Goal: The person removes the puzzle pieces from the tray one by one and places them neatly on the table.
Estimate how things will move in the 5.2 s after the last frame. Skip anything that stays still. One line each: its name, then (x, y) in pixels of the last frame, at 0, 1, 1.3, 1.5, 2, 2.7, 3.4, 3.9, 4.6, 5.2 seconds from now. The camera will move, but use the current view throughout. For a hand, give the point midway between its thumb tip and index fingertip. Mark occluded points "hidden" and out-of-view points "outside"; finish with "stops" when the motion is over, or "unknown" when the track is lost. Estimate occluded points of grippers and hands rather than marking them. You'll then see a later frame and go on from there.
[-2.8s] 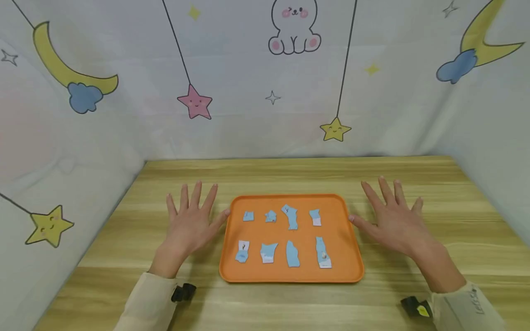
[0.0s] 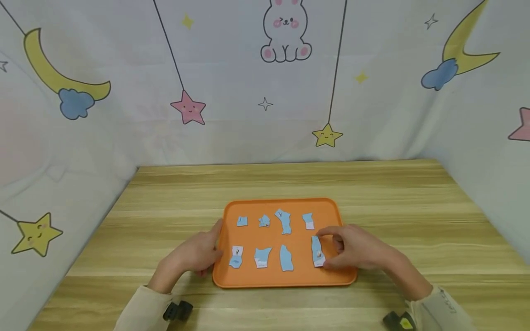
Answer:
long blue puzzle piece with white end: (317, 252) (328, 234) (338, 226) (342, 223) (347, 221) (350, 215) (346, 211) stops
right hand: (313, 250) (325, 232) (333, 225) (337, 222) (343, 219) (345, 213) (341, 209) (341, 208) (339, 203) (326, 210)

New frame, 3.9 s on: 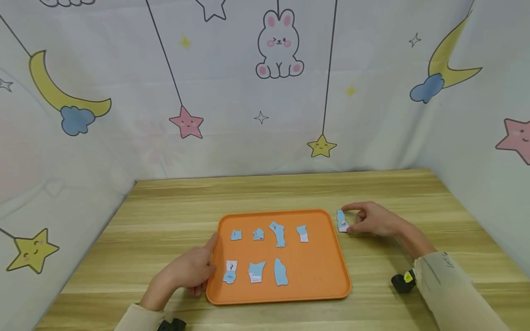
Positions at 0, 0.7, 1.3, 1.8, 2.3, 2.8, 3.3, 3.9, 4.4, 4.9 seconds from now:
right hand: (338, 218) (335, 214) (323, 221) (304, 236) (286, 258) (279, 266) stops

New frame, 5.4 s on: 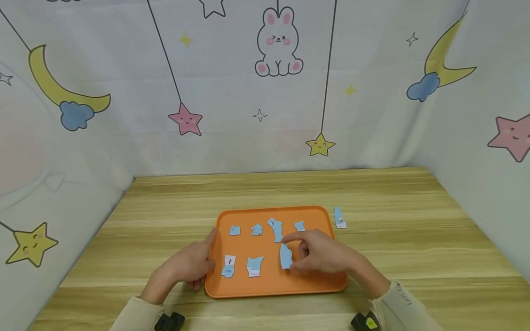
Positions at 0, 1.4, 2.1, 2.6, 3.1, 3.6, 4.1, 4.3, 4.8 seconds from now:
long pointed blue puzzle piece: (286, 257) (300, 243) (304, 239) (311, 234) (315, 232) (321, 230) (331, 227) (334, 226) (337, 226)
right hand: (280, 254) (295, 241) (299, 237) (305, 233) (310, 231) (316, 229) (324, 225) (327, 224) (332, 224)

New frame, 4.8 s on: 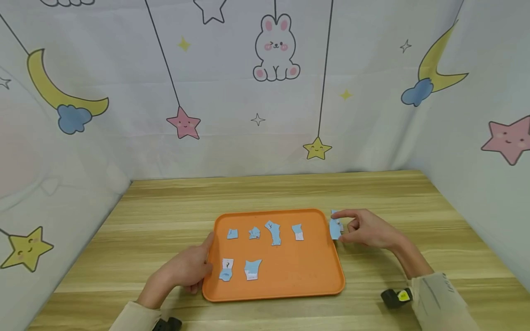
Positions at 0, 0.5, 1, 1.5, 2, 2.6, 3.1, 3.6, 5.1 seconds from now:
long pointed blue puzzle piece: (335, 229) (340, 228) (345, 226) (349, 225) (351, 223) (352, 221) stops
right hand: (329, 227) (334, 226) (340, 223) (343, 223) (345, 221) (347, 220) (348, 219) (348, 218) (346, 215)

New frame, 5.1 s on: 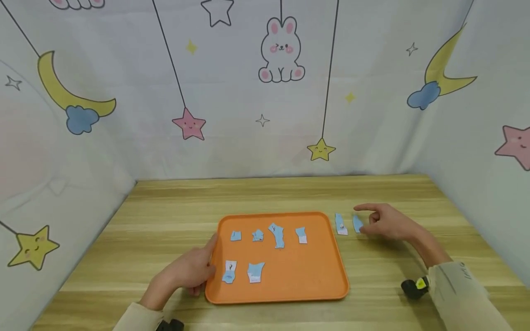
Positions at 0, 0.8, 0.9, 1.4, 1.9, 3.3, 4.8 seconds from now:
right hand: (350, 218) (332, 219) (329, 219) (316, 225) (304, 231) (281, 249) (262, 269)

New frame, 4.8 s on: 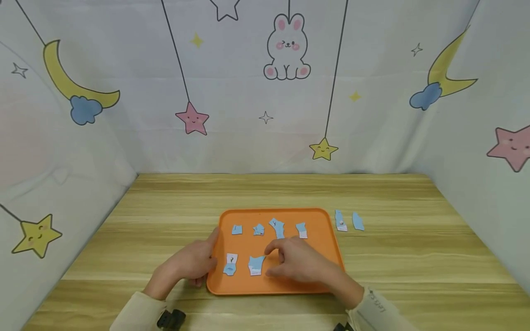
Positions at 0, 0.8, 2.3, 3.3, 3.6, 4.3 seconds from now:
wide blue puzzle piece with white edge: (256, 266) (256, 266) (257, 267) (276, 263) (283, 261) (294, 257)
right hand: (262, 263) (256, 265) (257, 265) (275, 262) (282, 260) (293, 257)

